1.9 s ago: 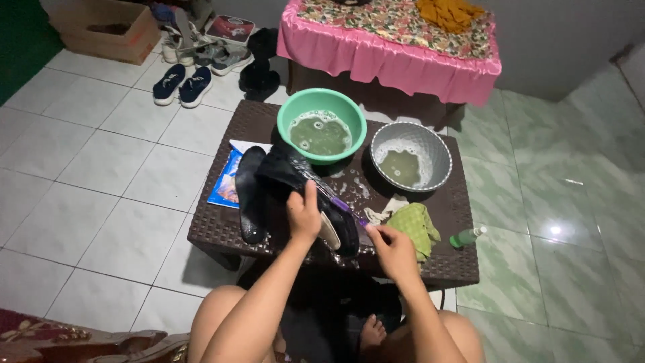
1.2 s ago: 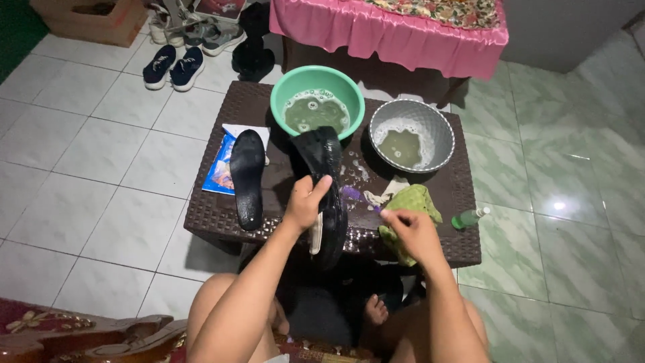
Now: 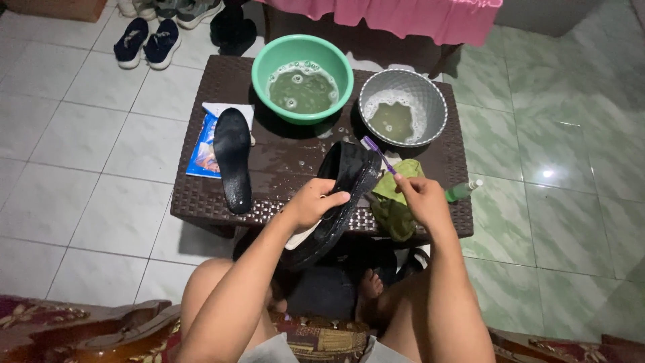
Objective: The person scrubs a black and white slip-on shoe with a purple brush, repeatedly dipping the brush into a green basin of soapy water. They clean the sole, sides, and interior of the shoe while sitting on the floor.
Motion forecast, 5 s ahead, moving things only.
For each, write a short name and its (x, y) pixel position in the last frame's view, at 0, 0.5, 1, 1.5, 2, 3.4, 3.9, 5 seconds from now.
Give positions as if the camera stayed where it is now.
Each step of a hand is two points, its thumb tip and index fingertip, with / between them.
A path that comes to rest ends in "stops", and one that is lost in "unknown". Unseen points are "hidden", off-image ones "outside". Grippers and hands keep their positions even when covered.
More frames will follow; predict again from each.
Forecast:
black and white slip-on shoe: (333, 204) (312, 199) (331, 198) (335, 155) (332, 165) (313, 183) (310, 175) (307, 174)
purple toothbrush: (389, 166) (333, 109) (314, 106) (415, 118) (376, 155) (353, 174) (339, 187) (329, 195)
left hand: (342, 195)/(335, 203) (334, 175)/(328, 184) (333, 203)/(332, 204) (332, 142)/(336, 149) (317, 147)/(328, 153) (300, 161)/(305, 168) (296, 156)/(300, 163) (299, 152)/(301, 156)
right hand: (399, 178)/(396, 190) (347, 134)/(346, 117) (318, 106)/(316, 105) (421, 143)/(425, 135) (384, 156)/(387, 168) (363, 190)/(358, 199) (344, 205)/(337, 216) (331, 211)/(332, 237)

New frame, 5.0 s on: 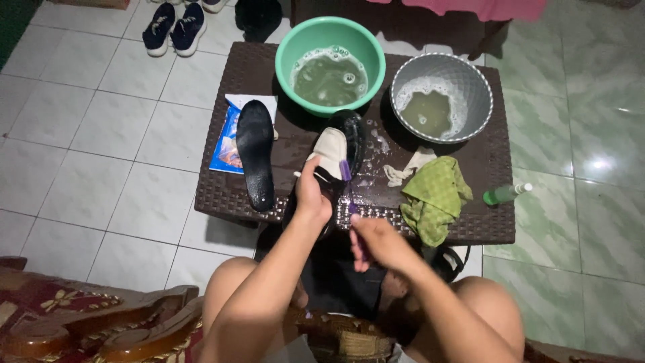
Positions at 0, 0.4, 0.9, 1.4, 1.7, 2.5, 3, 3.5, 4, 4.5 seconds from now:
black and white slip-on shoe: (329, 173) (338, 180) (342, 179) (343, 178) (329, 167) (316, 178) (336, 189) (342, 193) stops
purple toothbrush: (352, 198) (369, 165) (369, 161) (377, 158) (369, 169) (349, 74) (423, 167) (433, 145) (410, 167) (416, 162)
left hand: (321, 150)/(323, 153) (332, 155)/(335, 157) (332, 157)/(338, 159) (331, 158)/(336, 159) (315, 145)/(321, 148) (319, 158)/(316, 170) (337, 167)/(334, 177) (343, 174)/(340, 182) (342, 173)/(340, 180) (346, 171)/(344, 178)
right hand: (354, 215)/(354, 243) (371, 184)/(363, 210) (372, 179)/(366, 207) (378, 174)/(371, 204) (381, 189)/(374, 197) (365, 75)/(364, 73) (478, 158)/(453, 163) (481, 133)/(458, 141) (445, 138)/(430, 149) (452, 135)/(437, 148)

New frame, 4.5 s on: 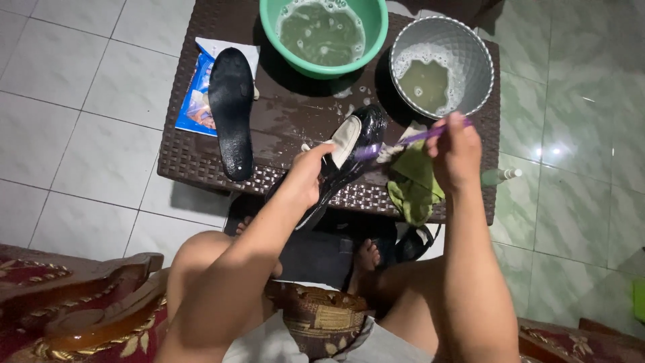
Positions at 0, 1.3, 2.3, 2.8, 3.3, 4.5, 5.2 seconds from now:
black and white slip-on shoe: (333, 167) (335, 171) (335, 168) (331, 167) (306, 143) (334, 167) (340, 172)
purple toothbrush: (413, 138) (436, 132) (437, 128) (373, 64) (363, 21) (432, 137) (431, 138)
left hand: (336, 142)/(332, 150) (340, 150)/(335, 156) (347, 150)/(345, 153) (334, 147)/(335, 153) (305, 129)/(300, 131) (346, 142)/(344, 144) (349, 150)/(347, 151)
right hand: (456, 113)/(437, 125) (494, 110)/(470, 120) (490, 108)/(469, 122) (413, 58)/(407, 65) (398, 2)/(379, 14) (490, 112)/(465, 119) (486, 107)/(466, 116)

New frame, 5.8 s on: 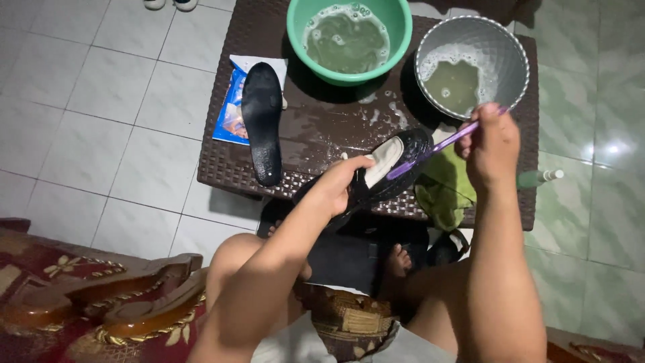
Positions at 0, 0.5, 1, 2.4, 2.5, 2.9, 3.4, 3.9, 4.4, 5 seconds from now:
black and white slip-on shoe: (365, 182) (365, 185) (363, 183) (344, 151) (352, 157) (360, 163) (364, 168) (364, 169) (361, 164) (349, 155)
purple toothbrush: (443, 144) (473, 135) (437, 161) (442, 128) (446, 142) (432, 138) (459, 126) (460, 119) (437, 139) (378, 172)
left hand: (378, 162)/(376, 164) (378, 165)/(375, 166) (373, 163)/(370, 163) (336, 127)/(346, 132) (352, 132)/(360, 136) (362, 144)/(365, 142) (367, 148)/(370, 147) (368, 149)/(370, 148) (358, 145)/(361, 146) (346, 138)/(352, 140)
right hand: (490, 103)/(476, 116) (527, 103)/(508, 114) (469, 121)/(462, 137) (503, 109)/(478, 117) (507, 118)/(486, 125) (477, 94)/(459, 113) (512, 89)/(487, 108) (521, 88)/(499, 101) (490, 106)/(470, 119) (396, 144)/(396, 154)

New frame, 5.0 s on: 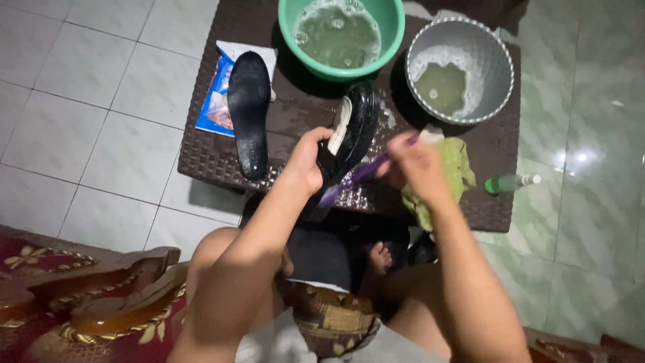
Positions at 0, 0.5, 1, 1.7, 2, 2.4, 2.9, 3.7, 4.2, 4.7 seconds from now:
black and white slip-on shoe: (341, 151) (338, 151) (342, 154) (331, 154) (325, 147) (332, 151) (347, 158) (348, 160) (338, 157) (341, 157)
purple toothbrush: (369, 169) (386, 156) (404, 140) (382, 33) (362, 40) (442, 105) (415, 144) (391, 151) (401, 139) (400, 147)
left hand: (338, 133)/(344, 136) (330, 130)/(337, 133) (338, 134)/(343, 137) (321, 134)/(331, 135) (316, 126)/(326, 130) (323, 129)/(332, 132) (340, 136)/(346, 140) (338, 139)/(342, 144) (330, 134)/(336, 138) (338, 138)/(344, 143)
right hand: (388, 142)/(387, 152) (414, 131)/(402, 156) (449, 119)/(434, 129) (412, 23)/(396, 29) (382, 26)/(380, 41) (488, 106)/(470, 109) (463, 122)/(445, 126) (426, 121)/(415, 129) (447, 121)/(433, 125) (431, 128)/(425, 127)

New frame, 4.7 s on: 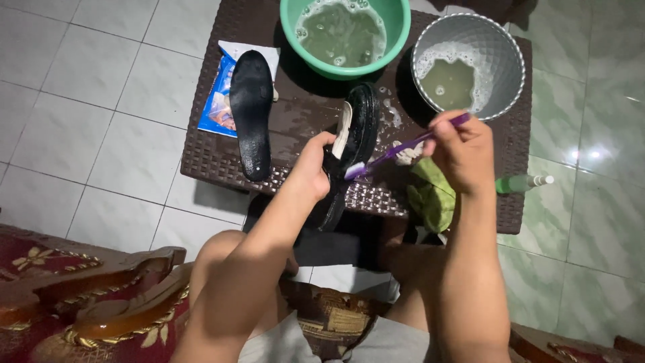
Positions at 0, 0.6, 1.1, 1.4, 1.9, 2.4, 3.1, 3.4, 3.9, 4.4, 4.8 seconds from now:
black and white slip-on shoe: (346, 157) (344, 158) (345, 159) (351, 165) (338, 168) (339, 174) (355, 171) (351, 172) (348, 168) (346, 160) (350, 163)
purple toothbrush: (407, 146) (386, 157) (400, 129) (447, 110) (377, 43) (440, 84) (407, 139) (414, 131) (398, 140) (384, 165) (398, 153)
left hand: (342, 138)/(348, 143) (339, 140)/(345, 144) (337, 140)/(344, 143) (345, 145)/(351, 149) (326, 131)/(343, 143) (332, 135)/(344, 148) (354, 139)/(360, 150) (350, 138)/(358, 150) (350, 136)/(359, 149) (340, 128)/(351, 142) (345, 129)/(355, 143)
right hand: (440, 126)/(433, 126) (401, 132)/(404, 133) (440, 104)/(433, 111) (503, 98)/(484, 103) (394, 30)/(392, 41) (490, 81)/(476, 90) (437, 104)/(423, 124) (456, 89)/(445, 102) (429, 103)/(427, 111) (411, 141)/(407, 142) (423, 132)/(419, 130)

